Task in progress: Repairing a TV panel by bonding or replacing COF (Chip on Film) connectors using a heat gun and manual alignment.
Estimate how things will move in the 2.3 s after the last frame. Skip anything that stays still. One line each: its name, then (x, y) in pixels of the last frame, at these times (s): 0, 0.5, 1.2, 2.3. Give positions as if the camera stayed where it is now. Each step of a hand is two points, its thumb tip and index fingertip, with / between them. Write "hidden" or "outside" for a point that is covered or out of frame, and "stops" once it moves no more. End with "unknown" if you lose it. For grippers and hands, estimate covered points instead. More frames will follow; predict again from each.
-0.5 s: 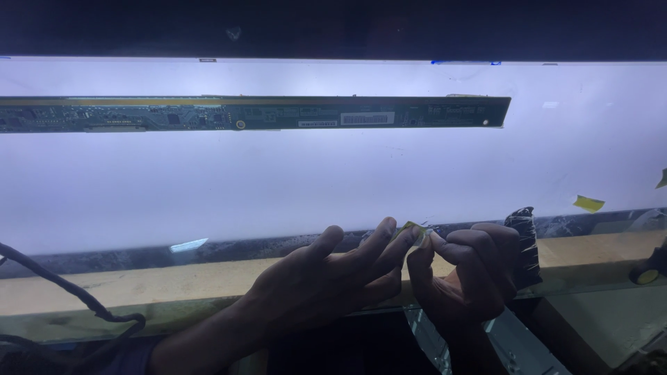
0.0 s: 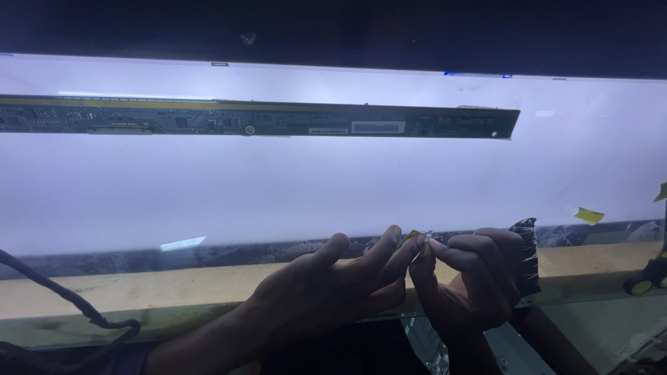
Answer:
left hand: (381, 277)/(410, 259) (381, 272)/(405, 261) (381, 275)/(423, 261) (389, 264)/(420, 244)

